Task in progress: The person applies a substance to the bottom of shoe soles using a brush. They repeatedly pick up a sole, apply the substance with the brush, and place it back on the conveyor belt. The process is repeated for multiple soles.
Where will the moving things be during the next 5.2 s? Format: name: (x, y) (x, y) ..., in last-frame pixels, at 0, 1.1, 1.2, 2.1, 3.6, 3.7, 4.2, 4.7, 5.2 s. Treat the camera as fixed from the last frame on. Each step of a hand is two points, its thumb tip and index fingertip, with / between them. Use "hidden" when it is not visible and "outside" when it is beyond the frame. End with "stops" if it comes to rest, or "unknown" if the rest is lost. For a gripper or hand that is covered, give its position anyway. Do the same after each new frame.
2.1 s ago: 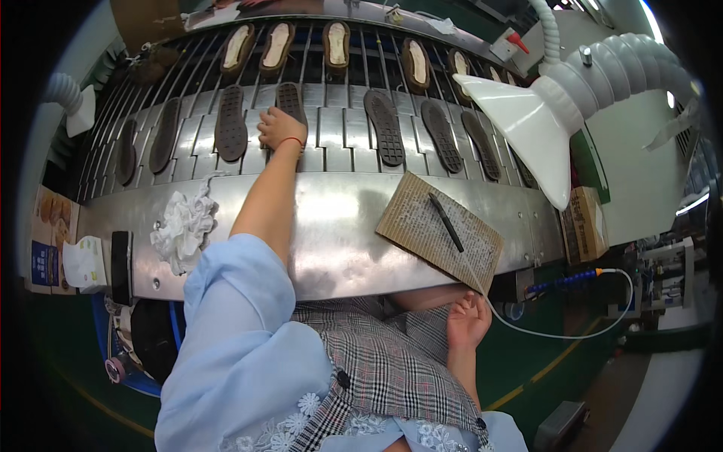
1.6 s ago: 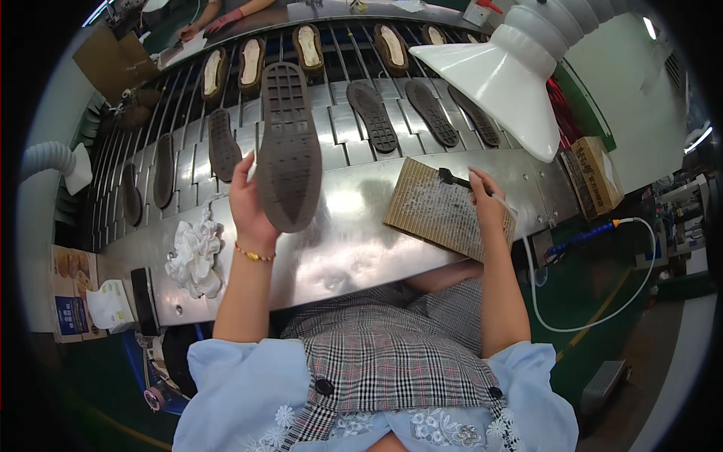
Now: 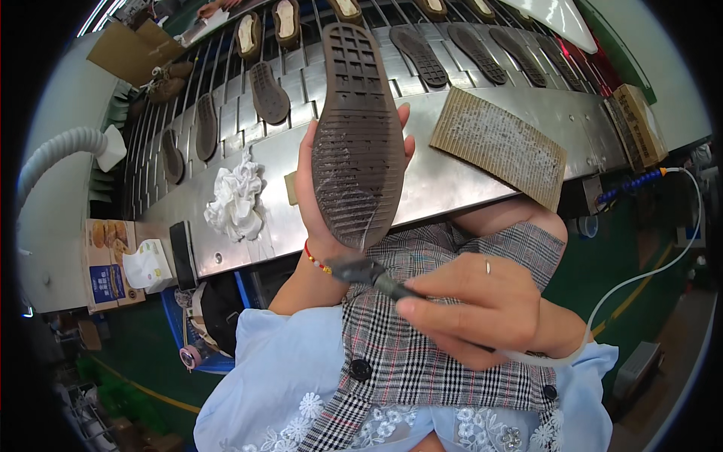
black glue brush with tube: (416, 301) (488, 274) (503, 227) (466, 198) (417, 268) (421, 282) (448, 267) (465, 267) (494, 269)
dark brown rubber sole: (358, 138) (381, 187) (382, 187) (408, 205) (259, 107) (261, 114) (328, 138) (368, 164) (386, 180)
left hand: (311, 123)/(371, 95) (304, 146)/(384, 140) (299, 149)/(377, 145) (373, 195)/(421, 199) (212, 146)/(244, 72) (208, 138)/(245, 65) (280, 116)/(338, 78) (309, 121)/(401, 127) (302, 140)/(395, 145)
right hand: (431, 309)/(414, 294) (514, 301)/(497, 286) (520, 260)/(505, 237) (494, 188)/(467, 184) (404, 298)/(392, 270) (411, 304)/(393, 276) (450, 293)/(428, 274) (484, 291)/(455, 282) (521, 281)/(494, 273)

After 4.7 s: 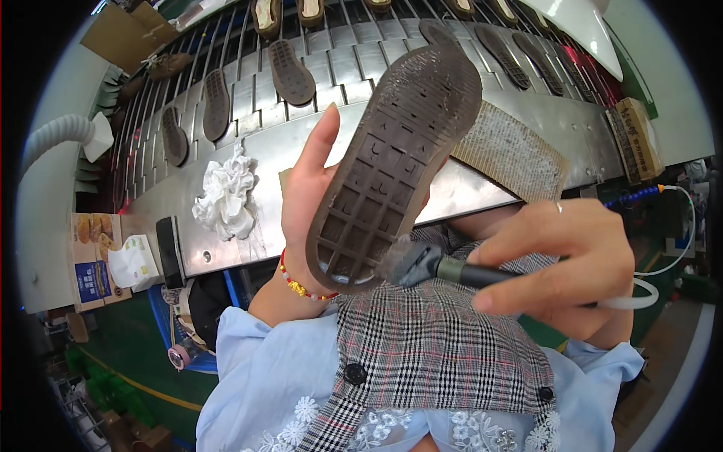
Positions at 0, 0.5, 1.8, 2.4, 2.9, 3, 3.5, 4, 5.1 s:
black glue brush with tube: (480, 277) (513, 277) (569, 142) (526, 163) (451, 176) (442, 198) (409, 258) (403, 254) (445, 307)
dark brown rubber sole: (393, 167) (411, 185) (374, 124) (378, 51) stops
dark brown rubber sole: (291, 73) (291, 73) (291, 73) (300, 59) (366, 140) (352, 131) (276, 132) (280, 145) (316, 210)
left hand: (327, 114)/(429, 129) (317, 134)/(421, 148) (303, 93)/(384, 92) (302, 61)/(300, 62) (317, 138)/(365, 103) (322, 140)/(358, 97) (237, 146)/(279, 72) (227, 130)/(286, 75) (267, 138)/(363, 133)
right hand: (517, 312)/(492, 304) (554, 303)/(530, 295) (589, 176)/(576, 153) (553, 177)/(540, 159) (485, 174)/(458, 161) (448, 212)/(442, 180) (408, 296)/(405, 262) (405, 303)/(392, 277) (473, 325)/(453, 311)

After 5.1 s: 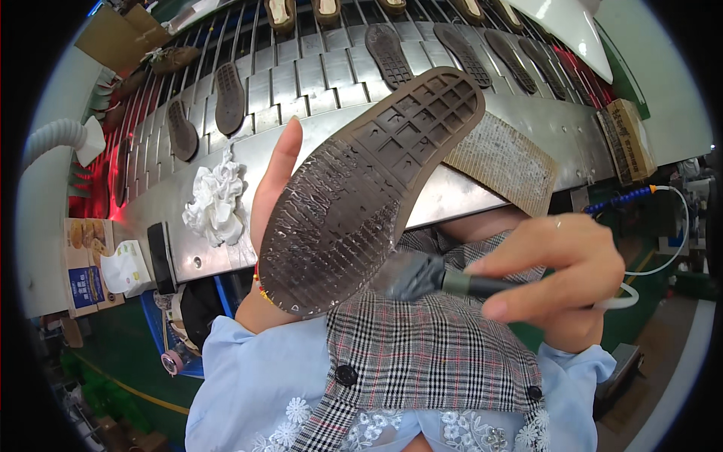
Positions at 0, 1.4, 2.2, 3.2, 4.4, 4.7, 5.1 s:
black glue brush with tube: (480, 287) (436, 240) (385, 314) (446, 301) (511, 214) (523, 215) (491, 230)
dark brown rubber sole: (367, 192) (350, 136) (271, 122) (357, 158) (382, 184) (373, 184) (379, 185)
left hand: (289, 129)/(387, 127) (328, 164)/(367, 127) (232, 142)/(282, 76) (281, 132)/(374, 120) (262, 158)/(368, 147) (263, 154)/(368, 145) (262, 149)/(380, 144)
right hand: (505, 303)/(490, 289) (435, 265)/(441, 231) (400, 336)/(391, 318) (483, 320)/(454, 314) (547, 265)/(532, 249) (561, 259)/(541, 244) (526, 272)/(504, 266)

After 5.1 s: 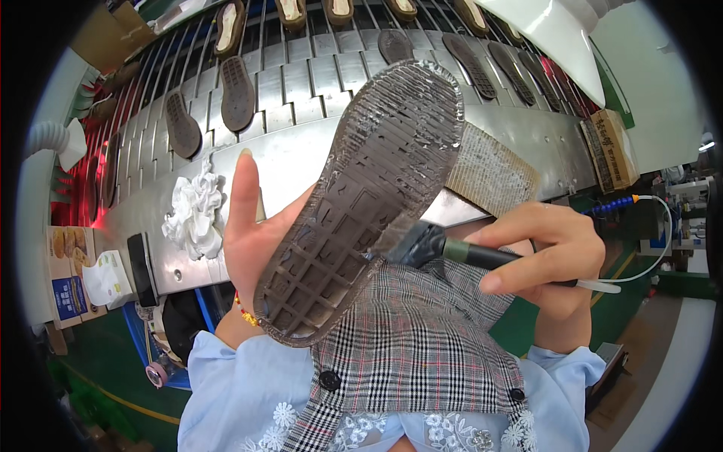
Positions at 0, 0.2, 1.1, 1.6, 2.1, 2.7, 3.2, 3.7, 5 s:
black glue brush with tube: (477, 255) (488, 240) (480, 197) (421, 183) (479, 186) (478, 188) (350, 305) (359, 305) (344, 343)
dark brown rubber sole: (361, 203) (364, 203) (346, 203) (354, 180) (341, 82) stops
dark brown rubber sole: (236, 94) (236, 94) (236, 94) (236, 94) (236, 94) (254, 106) (276, 166) (214, 171) (292, 234)
left hand: (240, 165)/(363, 161) (237, 168)/(359, 161) (269, 159)/(366, 160) (302, 146)/(383, 153) (284, 77)/(263, 73) (202, 119)/(259, 88) (251, 161)/(287, 103) (193, 155)/(237, 91) (263, 161)/(328, 166)
right hand: (512, 297)/(489, 293) (524, 287)/(508, 273) (504, 244)/(498, 213) (409, 249)/(413, 212) (463, 234)/(461, 210) (509, 213)/(484, 175) (375, 319)/(363, 280) (371, 334)/(356, 304) (391, 361)/(357, 345)

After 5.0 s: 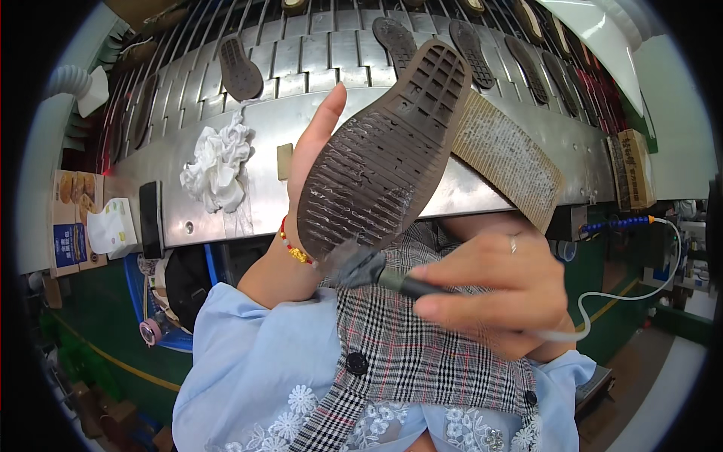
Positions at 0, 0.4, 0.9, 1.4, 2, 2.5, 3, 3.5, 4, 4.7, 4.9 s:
black glue brush with tube: (418, 288) (473, 230) (508, 235) (570, 205) (459, 160) (389, 234) (386, 295) (384, 315) (391, 301) (406, 298) (408, 314)
dark brown rubber sole: (384, 156) (381, 158) (387, 174) (391, 187) (383, 174) (337, 165) (296, 143) (238, 149) (242, 137) (309, 144) (323, 154)
left hand: (332, 95)/(413, 107) (326, 97)/(405, 112) (315, 110)/(406, 126) (367, 147)/(411, 157) (348, 139)/(383, 147) (310, 168)/(368, 146) (264, 161)/(329, 101) (196, 154)/(271, 72) (182, 139)/(256, 55) (274, 108)/(316, 77) (294, 109)/(344, 83)
right hand: (462, 312)/(442, 286) (491, 295)/(480, 270) (539, 282)/(527, 248) (595, 261)/(587, 212) (472, 173)/(464, 153) (400, 257)/(392, 220) (408, 323)/(408, 290) (403, 336)/(410, 314) (409, 343)/(405, 318) (424, 342)/(409, 328) (435, 335)/(418, 336)

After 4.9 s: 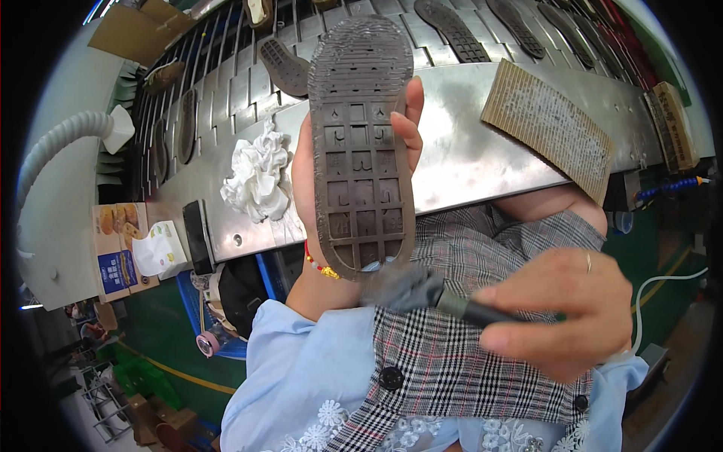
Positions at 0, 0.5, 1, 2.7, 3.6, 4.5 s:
black glue brush with tube: (469, 311) (501, 277) (527, 270) (558, 109) stops
dark brown rubber sole: (361, 147) (401, 175) (414, 173) (381, 148) (392, 38) (380, 35)
dark brown rubber sole: (285, 68) (285, 68) (285, 68) (285, 68) (285, 68) (338, 43)
left hand: (320, 105)/(366, 68) (367, 109)/(446, 99) (355, 110)/(449, 113) (369, 129)/(424, 104) (351, 7)/(399, 14) (325, 45)/(345, 40)
right hand: (498, 332)/(479, 337) (547, 320)/(525, 321) (574, 298)/(554, 295) (561, 136)/(532, 98) (541, 205)/(527, 211) (589, 195)/(609, 204)

